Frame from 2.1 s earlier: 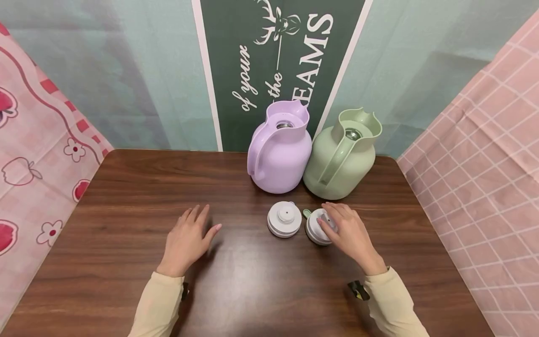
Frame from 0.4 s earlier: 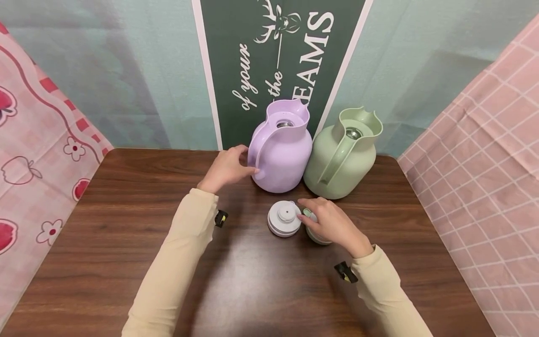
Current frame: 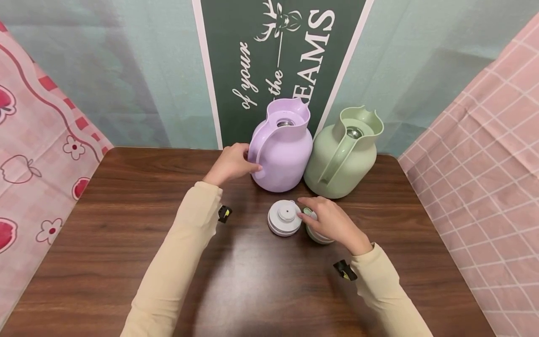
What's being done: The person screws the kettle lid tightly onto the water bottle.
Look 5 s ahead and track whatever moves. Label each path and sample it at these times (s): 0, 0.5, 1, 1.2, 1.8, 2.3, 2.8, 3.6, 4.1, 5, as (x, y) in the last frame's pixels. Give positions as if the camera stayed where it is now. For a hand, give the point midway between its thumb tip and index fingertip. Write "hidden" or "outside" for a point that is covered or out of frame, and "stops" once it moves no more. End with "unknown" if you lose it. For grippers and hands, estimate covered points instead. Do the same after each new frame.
purple thermos kettle: (281, 150) (281, 149) (281, 150) (279, 150) (270, 156) (262, 161) (254, 166) (244, 174) (240, 178) (235, 180)
left hand: (263, 163) (261, 161) (261, 161) (257, 163) (246, 174) (239, 184) (231, 194) (223, 210) (218, 219) (215, 220)
right hand: (305, 209) (306, 209) (305, 207) (305, 206) (301, 201) (298, 193) (290, 188) (276, 190) (273, 193) (269, 197)

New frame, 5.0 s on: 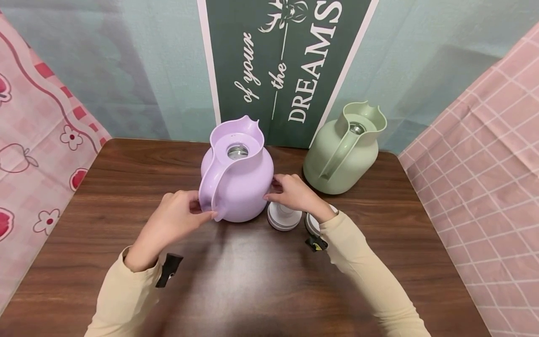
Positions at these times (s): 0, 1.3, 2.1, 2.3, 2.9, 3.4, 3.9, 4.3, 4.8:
purple thermos kettle: (237, 174) (226, 177) stops
left hand: (217, 215) (217, 221) (220, 224) stops
right hand: (271, 192) (263, 191) (267, 189) (275, 191) (286, 201) (284, 210) stops

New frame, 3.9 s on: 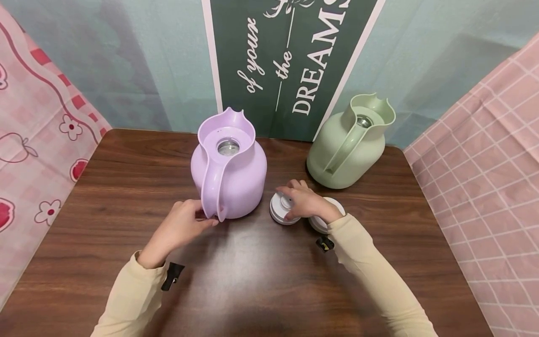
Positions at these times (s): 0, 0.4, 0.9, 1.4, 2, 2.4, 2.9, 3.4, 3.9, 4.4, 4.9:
purple and white kettle lid: (286, 207) (286, 207) (286, 207) (285, 207) (285, 206) (285, 206) (284, 206) (285, 196) (284, 176) (284, 149) (277, 121)
right hand: (286, 206) (286, 206) (285, 207) (284, 208) (285, 206) (286, 206) (285, 204) (289, 193) (290, 172) (290, 144) (285, 114)

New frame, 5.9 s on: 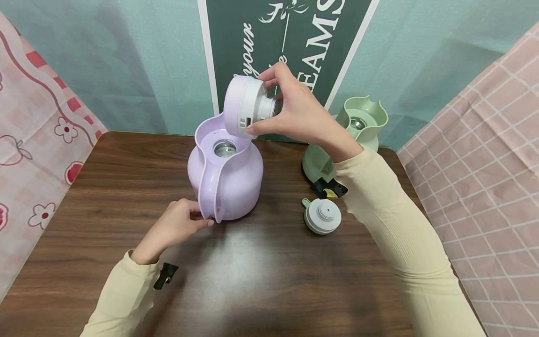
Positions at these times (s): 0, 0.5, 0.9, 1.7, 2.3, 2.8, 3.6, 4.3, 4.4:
purple and white kettle lid: (248, 107) (237, 112) (228, 119) (225, 130) (226, 131) (225, 130) (223, 132) stops
right hand: (259, 105) (250, 112) (241, 118) (239, 131) (241, 133) (233, 119) (219, 128) (233, 133) (236, 131)

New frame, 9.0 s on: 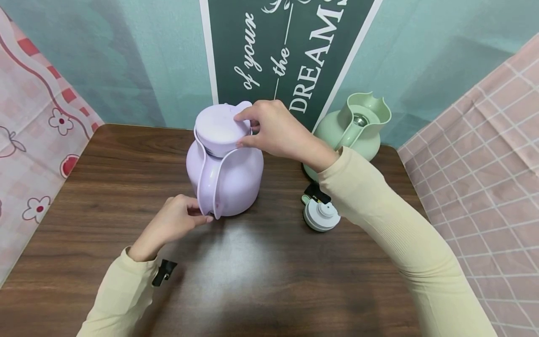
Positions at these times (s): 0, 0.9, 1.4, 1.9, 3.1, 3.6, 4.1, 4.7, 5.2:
right hand: (241, 131) (246, 118) (252, 118) (258, 130) (257, 128) (245, 125) (243, 130) (249, 133) (245, 124)

